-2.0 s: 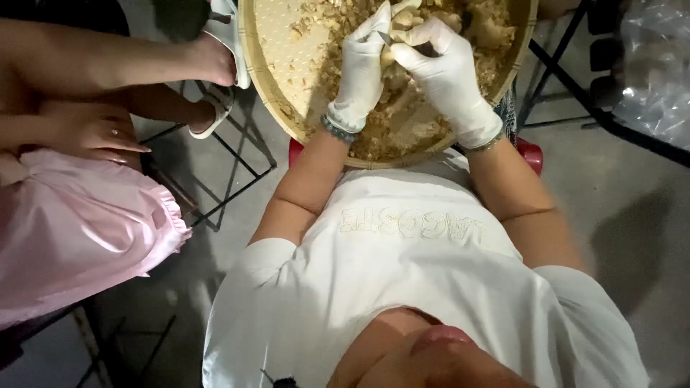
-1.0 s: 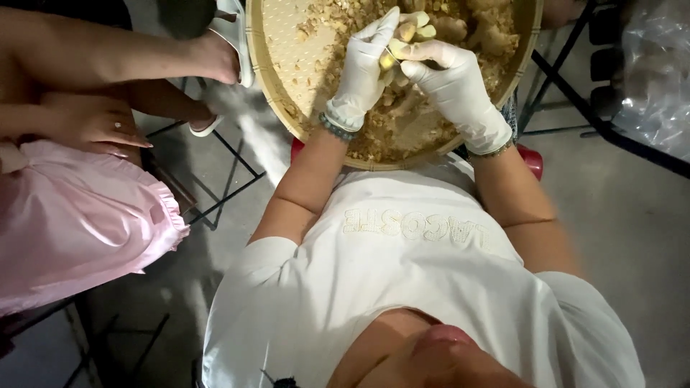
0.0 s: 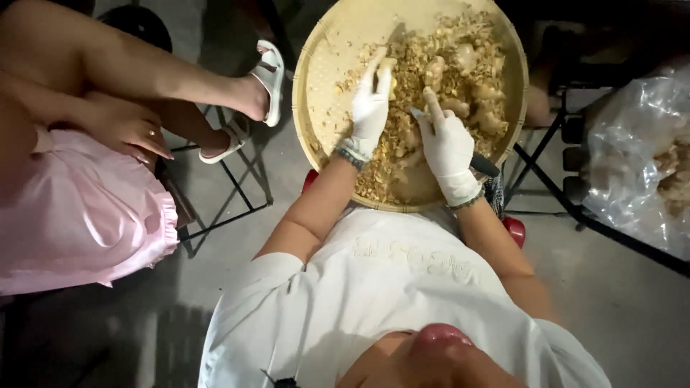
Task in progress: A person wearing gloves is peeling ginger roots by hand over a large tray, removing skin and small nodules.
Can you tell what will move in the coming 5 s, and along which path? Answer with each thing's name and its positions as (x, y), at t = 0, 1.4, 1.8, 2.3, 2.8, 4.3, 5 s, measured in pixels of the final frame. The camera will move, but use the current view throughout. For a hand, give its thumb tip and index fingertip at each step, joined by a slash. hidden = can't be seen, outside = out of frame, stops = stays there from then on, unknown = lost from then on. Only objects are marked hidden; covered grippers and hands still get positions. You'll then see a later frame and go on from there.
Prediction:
small black-handled knife: (455, 143) (458, 147) (457, 148) (457, 147) (445, 140) (447, 130) (448, 129)
right hand: (420, 116)/(428, 90) (422, 125)/(426, 101) (421, 125)/(426, 101) (420, 126)/(427, 100) (415, 122)/(412, 99) (434, 119)/(434, 91) (431, 117)/(434, 98)

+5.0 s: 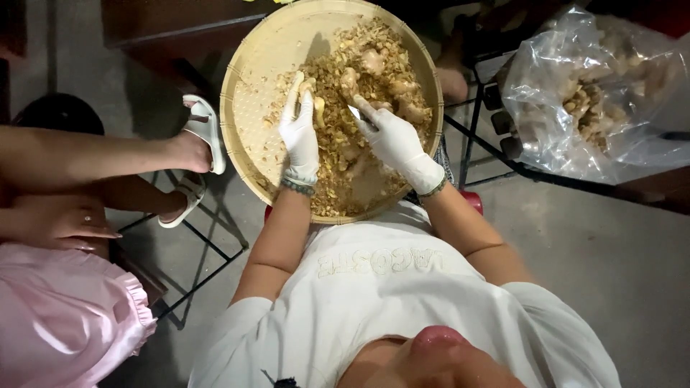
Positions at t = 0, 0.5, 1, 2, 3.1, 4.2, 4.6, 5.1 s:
partly peeled ginger root: (315, 101) (310, 106) (308, 111) (322, 103) (321, 111) (324, 119) (326, 120) (332, 117)
small black-handled knife: (377, 129) (374, 129) (358, 140) (358, 143) (358, 146) (359, 145) (357, 150) (367, 145)
left hand: (306, 92)/(299, 75) (301, 98)/(298, 80) (280, 96)/(307, 129) (299, 82)/(320, 66) (305, 88)/(323, 79) (303, 95)/(329, 94) (319, 109)/(315, 92) (322, 100)/(325, 130)
right hand: (358, 123)/(356, 105) (358, 122)/(352, 102) (345, 137)/(329, 118) (338, 143)/(331, 130) (338, 148)/(331, 126) (336, 148)/(328, 133) (338, 154)/(328, 134) (345, 142)/(337, 133)

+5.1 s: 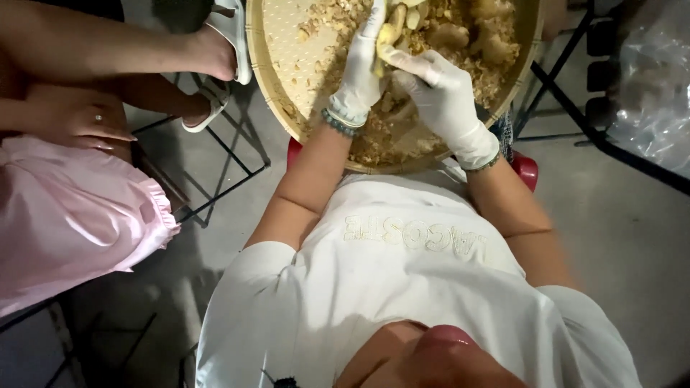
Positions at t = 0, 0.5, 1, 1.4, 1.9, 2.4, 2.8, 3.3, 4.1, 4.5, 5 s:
partly peeled ginger root: (388, 34) (382, 48) (382, 43) (384, 43) (385, 47) (388, 49) (395, 54) (378, 45) (381, 46) (386, 40) (386, 55)
small black-handled knife: (427, 83) (426, 87) (432, 87) (420, 81) (431, 63) (426, 76) (451, 53) (422, 97) (425, 104) (429, 88) (454, 70)
left hand: (379, 7)/(374, 52) (385, 10)/(381, 62) (379, 8)/(404, 13) (381, 9)/outside (387, 8)/(417, 6) (388, 12)/(405, 4) (393, 14)/(423, 12) (374, 6)/outside (381, 6)/(397, 2) (363, 6)/outside (385, 21)/(414, 11)
right hand: (399, 73)/(392, 61) (398, 83)/(399, 47) (398, 61)/(386, 54) (392, 76)/(393, 45) (405, 56)/(403, 34) (394, 71)/(402, 42) (429, 43)/(424, 25) (391, 100)/(387, 66) (389, 96)/(383, 83) (401, 86)/(390, 65) (433, 60)/(437, 32)

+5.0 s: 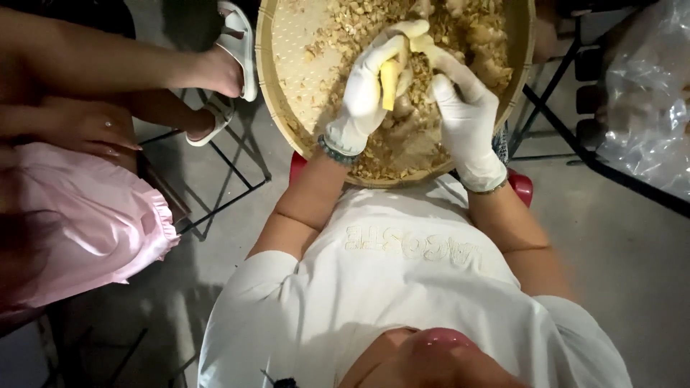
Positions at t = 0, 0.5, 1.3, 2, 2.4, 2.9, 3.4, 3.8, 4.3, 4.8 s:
partly peeled ginger root: (391, 73) (362, 51) (366, 65) (385, 78) (375, 72) (382, 78) (375, 77) (376, 78) (380, 82) (387, 79)
small black-handled knife: (455, 88) (414, 119) (415, 129) (428, 126) (421, 123) (427, 118) (425, 125) (424, 131) (422, 123) (428, 120)
left hand: (391, 42)/(418, 34) (346, 14)/(364, 40) (355, 24)/(368, 35) (386, 36)/(398, 44) (365, 25)/(386, 39) (376, 29)/(396, 46) (360, 26)/(390, 41) (358, 35)/(385, 49) (371, 29)/(394, 47) (377, 30)/(401, 45)
right hand: (435, 78)/(439, 54) (389, 116)/(383, 86) (385, 121)/(390, 112) (407, 102)/(406, 101) (391, 124)/(397, 82) (398, 119)/(395, 103) (391, 129)/(397, 85) (394, 117)/(396, 114) (397, 121)/(397, 89) (396, 109)/(401, 103)

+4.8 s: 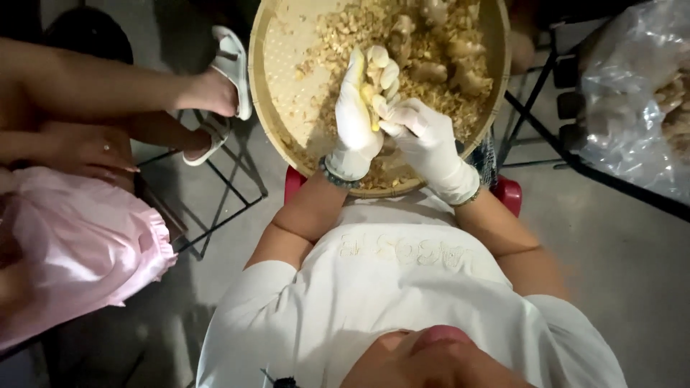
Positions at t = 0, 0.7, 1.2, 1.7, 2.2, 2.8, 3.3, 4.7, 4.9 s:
partly peeled ginger root: (370, 95) (364, 83) (363, 86) (379, 82) (386, 84) (381, 67) (356, 57) (366, 77) (375, 83)
small black-handled knife: (412, 131) (418, 119) (403, 125) (430, 122) (435, 115) (437, 83) (427, 91) (403, 122) (407, 118)
left hand: (357, 52)/(381, 64) (347, 42)/(386, 47) (367, 39)/(392, 49) (361, 34)/(387, 51) (364, 33)/(404, 55) (365, 25)/(391, 40) (334, 41)/(370, 74) (363, 50)/(377, 62) (370, 52)/(397, 54)
right hand: (382, 122)/(385, 117) (394, 119)/(393, 85) (376, 116)/(373, 104) (386, 105)/(388, 101) (392, 103)/(390, 91) (404, 84)/(405, 72) (405, 86)/(412, 81) (377, 112)/(376, 98) (390, 101)/(408, 117)

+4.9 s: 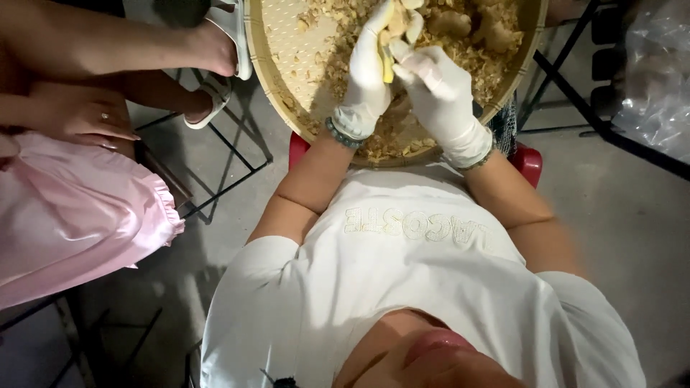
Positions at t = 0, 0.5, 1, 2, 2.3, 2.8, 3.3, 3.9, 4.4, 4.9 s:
partly peeled ginger root: (389, 41) (382, 36) (388, 42) (391, 44) (390, 48) (357, 30) (364, 33) (368, 33) (380, 38) (371, 37)
small black-handled knife: (424, 83) (420, 83) (435, 65) (427, 81) (436, 81) (410, 88) (413, 84) (413, 87) (424, 83) (417, 86)
left hand: (385, 3)/(416, 5) (371, 22)/outside (388, 35)/(383, 6) (381, 7)/(411, 3) (392, 46)/outside outside/(356, 23) (346, 71)/outside (339, 19)/outside (378, 31)/outside outside/(382, 13)
right hand: (405, 62)/(425, 81) (390, 82)/(393, 48) (406, 58)/(405, 51) (396, 81)/(402, 70) (412, 65)/(408, 60) (386, 91)/(391, 58) (388, 87)/(388, 58) (388, 95)/(391, 58) (392, 85)/(399, 69) (391, 91)/(395, 68)

